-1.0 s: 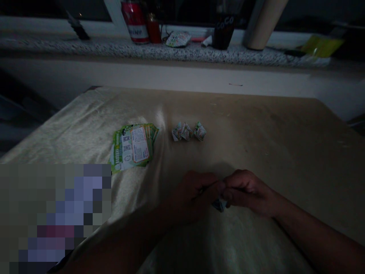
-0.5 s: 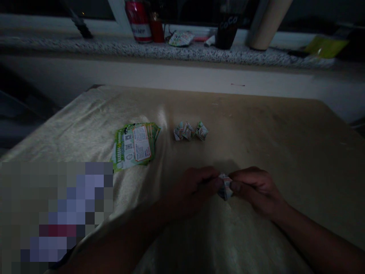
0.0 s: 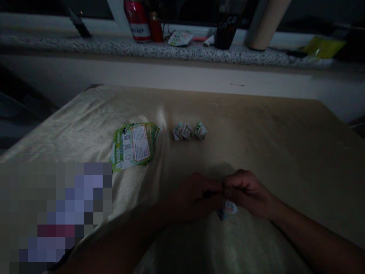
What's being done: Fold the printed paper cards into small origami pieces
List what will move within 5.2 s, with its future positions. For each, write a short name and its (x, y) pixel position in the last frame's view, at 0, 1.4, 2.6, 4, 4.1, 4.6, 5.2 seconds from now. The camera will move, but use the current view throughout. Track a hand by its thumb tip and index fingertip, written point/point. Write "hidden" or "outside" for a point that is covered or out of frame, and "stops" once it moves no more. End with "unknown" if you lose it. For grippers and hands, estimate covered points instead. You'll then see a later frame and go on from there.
folded printed paper card: (226, 205) (224, 181) (229, 205) (217, 177) (217, 176) (217, 186) (220, 190)
left hand: (227, 200)/(212, 210) (224, 184)/(212, 192) (232, 197)/(220, 204) (223, 181)/(215, 188) (223, 181)/(215, 188) (221, 190)/(219, 192) (224, 191)/(218, 195)
right hand: (222, 193)/(238, 205) (232, 171)/(228, 186) (226, 190)/(235, 203) (224, 184)/(239, 196) (223, 184)/(236, 196) (222, 194)/(240, 202) (223, 196)/(242, 205)

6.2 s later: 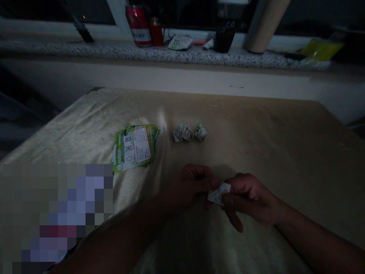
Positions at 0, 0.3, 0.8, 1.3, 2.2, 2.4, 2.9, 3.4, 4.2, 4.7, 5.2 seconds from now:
folded printed paper card: (220, 194) (221, 195) (222, 183) (222, 203) (223, 195) (218, 183) (221, 173) (219, 175) (215, 172) (215, 168) (218, 172)
left hand: (224, 181)/(214, 191) (223, 182)/(214, 192) (222, 183)/(215, 184) (222, 192)/(216, 198) (221, 183)/(215, 190) (218, 174)/(214, 174) (221, 177)/(216, 175) (219, 177)/(216, 180) (216, 175)/(212, 180) (216, 175)/(217, 180) (218, 179)/(218, 171)
right hand: (223, 200)/(232, 222) (223, 203)/(230, 223) (224, 193)/(227, 202) (220, 194)/(233, 203) (221, 184)/(227, 196) (221, 177)/(223, 179) (224, 180)/(220, 177) (224, 179)/(224, 183) (220, 187)/(222, 170) (222, 176)/(214, 170) (224, 177)/(221, 174)

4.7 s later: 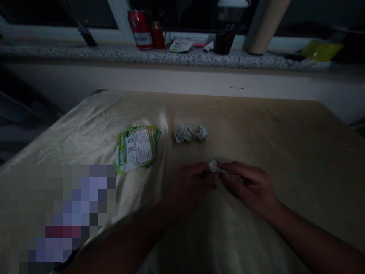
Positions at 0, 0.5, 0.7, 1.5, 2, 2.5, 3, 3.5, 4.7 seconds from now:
folded printed paper card: (216, 169) (219, 173) (221, 176) (221, 180) (224, 177) (237, 177) (233, 187) (221, 175) (224, 198)
left hand: (217, 176)/(218, 181) (219, 179)/(220, 172) (223, 181)/(222, 187) (221, 177)/(220, 179) (211, 170)/(211, 176) (228, 196)/(226, 204) (235, 198)/(227, 198) (221, 179)/(216, 187) (228, 194)/(232, 211)
right hand: (223, 177)/(216, 170) (225, 177)/(222, 174) (225, 181)/(225, 182) (223, 180)/(222, 174) (232, 169)/(229, 173) (247, 157)/(244, 164) (237, 168)/(236, 170) (228, 177)/(227, 185) (226, 189)/(232, 207)

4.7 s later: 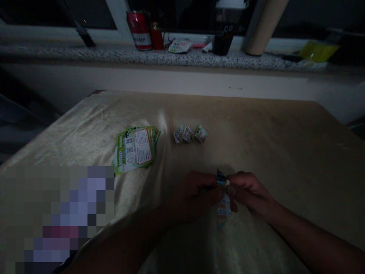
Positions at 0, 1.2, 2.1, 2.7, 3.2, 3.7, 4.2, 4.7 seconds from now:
folded printed paper card: (223, 198) (223, 218) (214, 185) (213, 180) (217, 191) (219, 193) stops
left hand: (227, 194)/(231, 211) (234, 220)/(212, 221) (216, 174)/(212, 191) (221, 184)/(219, 183) (218, 196)/(209, 200) (218, 199)/(206, 205) (219, 197)/(205, 207) (226, 194)/(212, 206)
right hand: (225, 189)/(231, 207) (226, 201)/(236, 214) (224, 184)/(217, 182) (222, 184)/(221, 188) (221, 195)/(220, 197) (220, 195)/(224, 199) (219, 196)/(224, 197) (223, 195)/(226, 195)

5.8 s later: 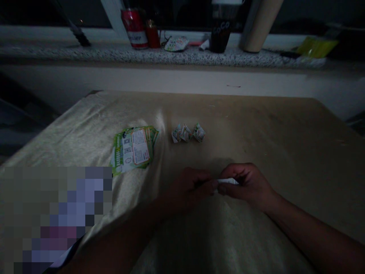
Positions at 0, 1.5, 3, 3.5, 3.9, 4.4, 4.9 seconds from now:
folded printed paper card: (221, 184) (219, 172) (221, 178) (223, 176) (220, 176) (220, 179) (222, 181)
left hand: (219, 184)/(208, 198) (210, 167)/(209, 179) (216, 173)/(217, 188) (218, 177)/(217, 182) (216, 175)/(217, 182) (217, 177)/(215, 184) (215, 183)/(213, 185)
right hand: (217, 190)/(221, 188) (221, 182)/(219, 176) (226, 181)/(223, 187) (226, 179)/(225, 185) (225, 180)/(222, 182) (222, 182)/(222, 187) (218, 189)/(217, 189)

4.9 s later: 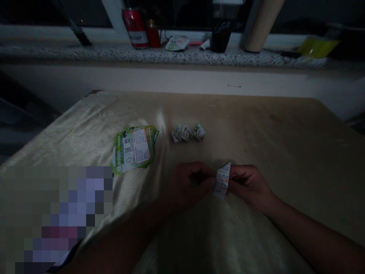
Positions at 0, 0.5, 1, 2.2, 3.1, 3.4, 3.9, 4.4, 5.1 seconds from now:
folded printed paper card: (222, 180) (223, 183) (220, 183) (220, 181) (206, 132) (204, 133) (202, 136) (200, 137) (197, 138)
left hand: (216, 183)/(213, 185) (218, 184)/(215, 185) (216, 187)/(211, 180) (216, 184)/(214, 180) (208, 169)/(209, 164) (211, 173)/(213, 167) (210, 171)/(211, 165) (205, 169)/(207, 165) (209, 164)/(207, 171)
right hand: (218, 189)/(218, 188) (222, 187)/(218, 191) (215, 194)/(212, 192) (214, 190)/(212, 189) (203, 132)/(207, 135) (202, 134)/(205, 135) (199, 132)/(204, 127) (199, 134)/(203, 130) (227, 139)/(233, 158)

